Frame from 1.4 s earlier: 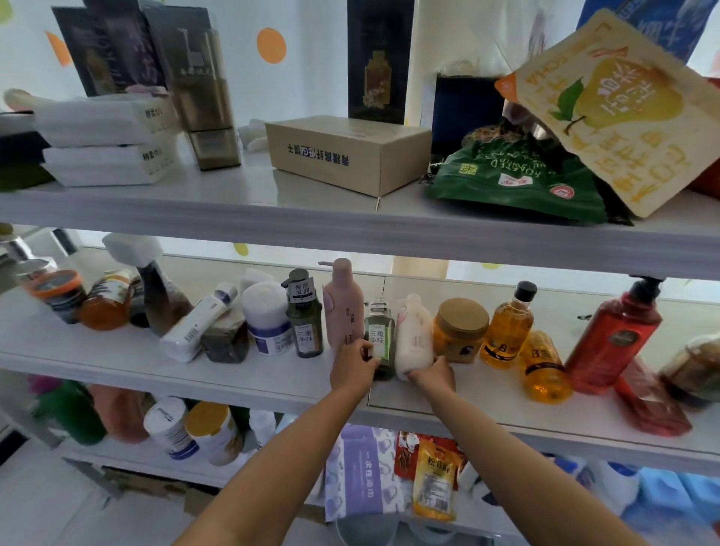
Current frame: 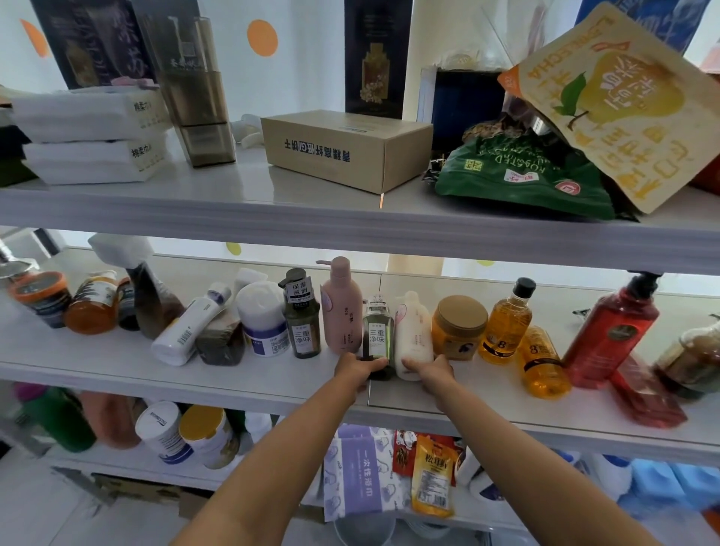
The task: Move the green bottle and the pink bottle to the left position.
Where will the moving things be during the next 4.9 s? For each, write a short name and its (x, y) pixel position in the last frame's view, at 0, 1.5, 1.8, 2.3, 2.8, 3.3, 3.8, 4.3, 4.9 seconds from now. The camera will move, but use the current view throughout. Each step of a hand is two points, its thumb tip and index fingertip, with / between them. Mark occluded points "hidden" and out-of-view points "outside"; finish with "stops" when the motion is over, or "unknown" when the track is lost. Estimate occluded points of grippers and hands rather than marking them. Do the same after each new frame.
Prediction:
dark green bottle with white and green label: (378, 338) (380, 339) (383, 337) (390, 328) (378, 354) (367, 377) (343, 406) (325, 408) (317, 406)
left hand: (385, 361)/(373, 359) (386, 358)/(385, 357) (386, 363)/(386, 359) (388, 366)/(383, 359) (338, 326)/(327, 335) (362, 372)/(366, 390) (344, 410)/(346, 414) (332, 411)/(330, 413) (322, 408)/(319, 412)
right hand: (401, 359)/(428, 358) (400, 358)/(436, 361) (409, 333)/(414, 343) (375, 339)/(390, 339) (368, 363)/(385, 360) (352, 386)/(362, 391) (332, 418)/(338, 419) (316, 421)/(327, 421) (339, 348)/(377, 315)

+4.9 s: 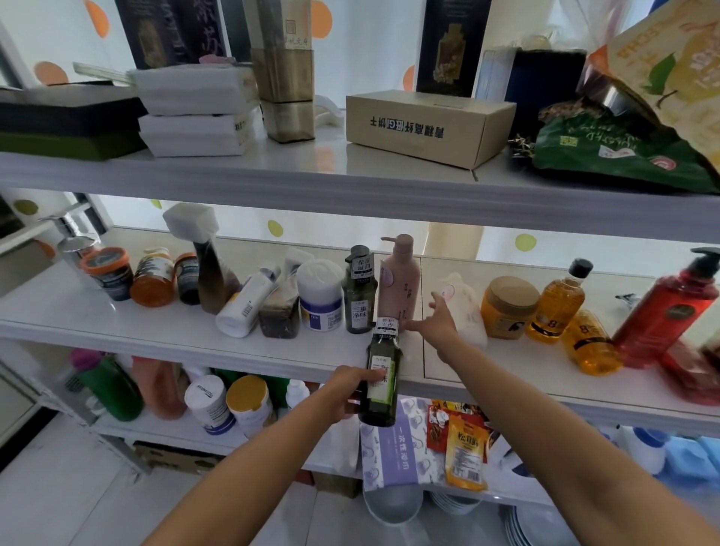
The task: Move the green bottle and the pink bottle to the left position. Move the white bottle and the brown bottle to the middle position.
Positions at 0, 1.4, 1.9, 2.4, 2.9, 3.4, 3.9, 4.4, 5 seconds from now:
dark green bottle with white and green label: (381, 375) (389, 362) (390, 351) (393, 327) (387, 315) stops
pink pump bottle: (398, 284) (435, 286) stops
white pump bottle with blue and orange label: (246, 303) (246, 303) (246, 303) (246, 303) (246, 303) (246, 303) (246, 303) (246, 303) (249, 286)
left hand: (386, 377)/(381, 382) (395, 363)/(384, 367) (396, 349)/(385, 349) (400, 343)/(387, 339) (376, 354)/(369, 359) (319, 363)/(315, 343) (270, 330)/(274, 310) (250, 320)/(260, 298) (249, 314)/(245, 293)
right hand: (399, 323)/(431, 293) (423, 295)/(447, 276) (409, 353)/(412, 352) (391, 363)/(398, 338) (382, 342)/(398, 319) (353, 354)/(371, 315) (285, 347)/(308, 328) (284, 314)/(293, 320) (283, 310)/(296, 322)

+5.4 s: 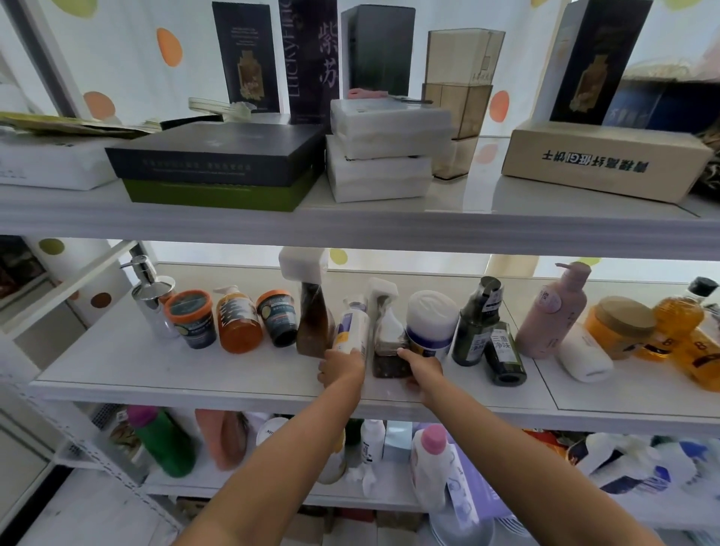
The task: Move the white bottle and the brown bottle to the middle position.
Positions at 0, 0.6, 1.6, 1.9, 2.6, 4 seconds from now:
white pump bottle with blue and orange label: (350, 332) (354, 337) (355, 322) (372, 309) (410, 298) (408, 305)
square brown bottle with white pump: (389, 344) (389, 344) (389, 344) (389, 344) (393, 340) (370, 323)
left hand: (353, 347)/(332, 356) (372, 354)/(342, 358) (367, 332)/(355, 342) (381, 323)/(371, 328) (414, 364)/(405, 330) (382, 353)/(389, 332)
right hand: (395, 351)/(403, 358) (396, 352)/(401, 358) (373, 333)/(367, 366) (371, 316)/(369, 335) (410, 309)/(411, 319) (412, 320)/(409, 327)

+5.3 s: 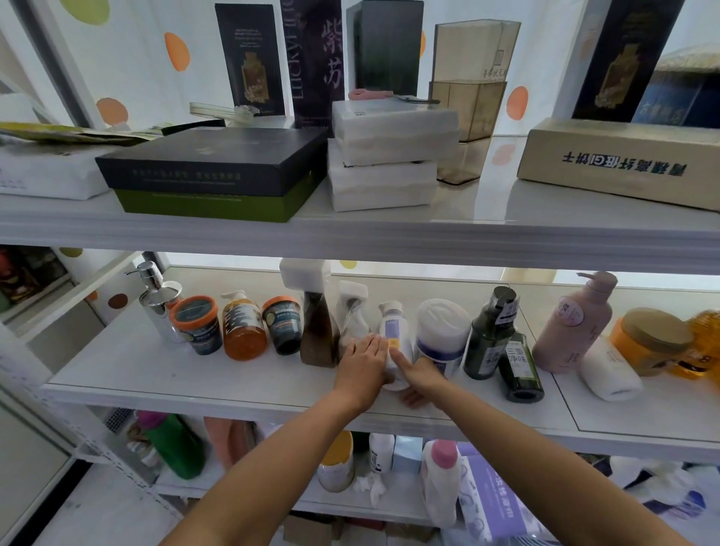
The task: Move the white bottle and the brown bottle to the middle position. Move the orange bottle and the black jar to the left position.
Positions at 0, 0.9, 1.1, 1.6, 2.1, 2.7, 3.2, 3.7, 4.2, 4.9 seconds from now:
square brown bottle with white pump: (353, 328) (354, 353) stops
orange pump bottle with white label: (243, 329) (243, 329) (243, 329) (243, 329) (243, 329) (235, 325) (242, 338) (222, 350) (179, 367) (98, 379)
left hand: (392, 370)/(384, 329) (344, 417)/(329, 353) (301, 425)/(280, 360) (237, 403)/(213, 341) (233, 375)/(225, 320) (227, 333)/(234, 347) (237, 335)/(244, 352) (230, 364)/(240, 363) (158, 396)/(191, 379) (92, 390)/(103, 393)
right hand: (389, 346)/(400, 379) (345, 424)/(360, 363) (299, 436)/(310, 364) (221, 409)/(249, 340) (235, 369)/(262, 319) (231, 324)/(255, 329) (229, 340)/(260, 349) (211, 378)/(225, 372) (155, 409)/(202, 389) (90, 420)/(127, 388)

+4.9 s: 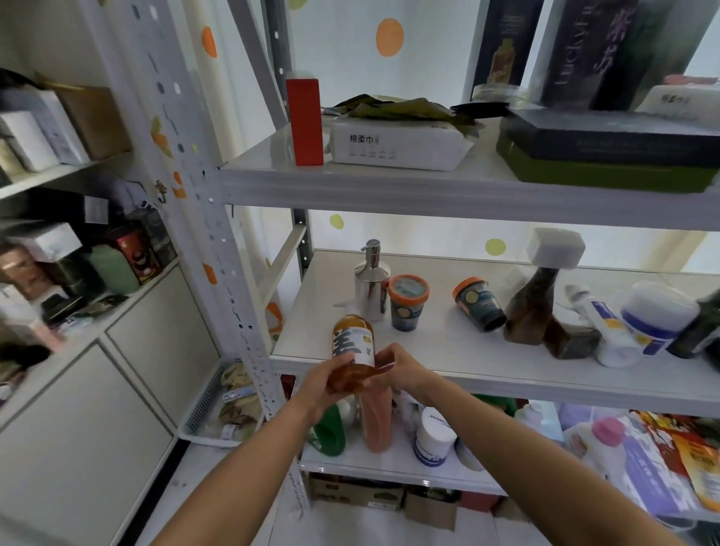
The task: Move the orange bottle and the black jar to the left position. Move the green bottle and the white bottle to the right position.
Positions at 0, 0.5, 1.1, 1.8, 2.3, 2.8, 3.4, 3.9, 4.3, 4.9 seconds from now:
orange pump bottle with white label: (352, 349) (320, 330) (334, 311) (332, 312) (332, 312) (332, 312) (332, 312) (332, 312) (332, 312) hidden
black jar with orange lid: (479, 304) (479, 304) (479, 304) (479, 304) (475, 297) (467, 301) (454, 305) stops
left hand: (355, 359)/(355, 362) (315, 313)/(312, 339) (320, 299)/(322, 317) (419, 304)/(409, 297) (472, 324)/(456, 323) (465, 324)/(465, 317) (455, 328)/(460, 322) (466, 366)/(439, 314) (553, 395)/(532, 323) outside
right hand: (363, 386)/(373, 359) (325, 355)/(337, 345) (337, 340)/(344, 324) (440, 340)/(447, 325) (483, 309)/(492, 288) (466, 311)/(485, 298) (453, 318)/(468, 310) (458, 349)/(471, 317) (540, 392)/(562, 328) outside

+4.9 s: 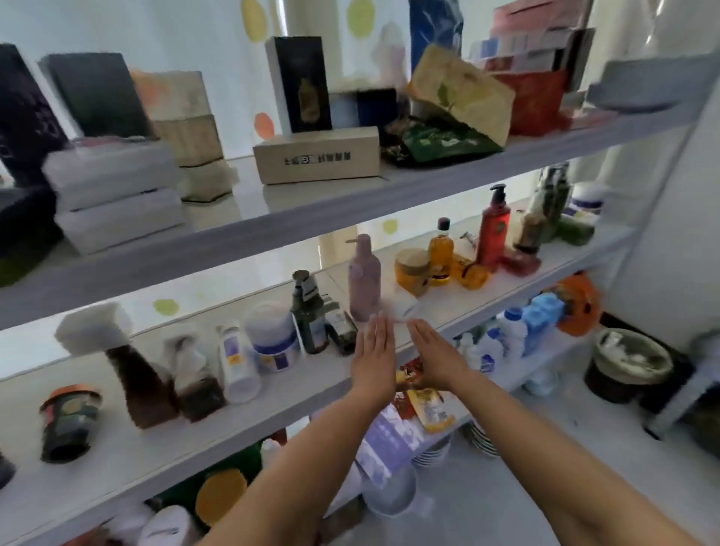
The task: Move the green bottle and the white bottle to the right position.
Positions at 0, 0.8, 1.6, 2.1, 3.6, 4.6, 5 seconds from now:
white pump bottle with blue collar and label: hidden (606, 198) (605, 201) (595, 207) (592, 194) stops
left hand: (404, 372)/(383, 313) (588, 282)/(563, 240) (602, 225)/(569, 203) (573, 211)/(562, 214) (590, 206)/(568, 194) (589, 211)/(571, 202) (593, 212)/(574, 203)
right hand: (398, 379)/(411, 312) (590, 288)/(593, 240) (605, 227)/(596, 197) (583, 214)/(582, 225) (599, 184)/(594, 173) (600, 202)/(582, 185) (600, 204)/(584, 186)

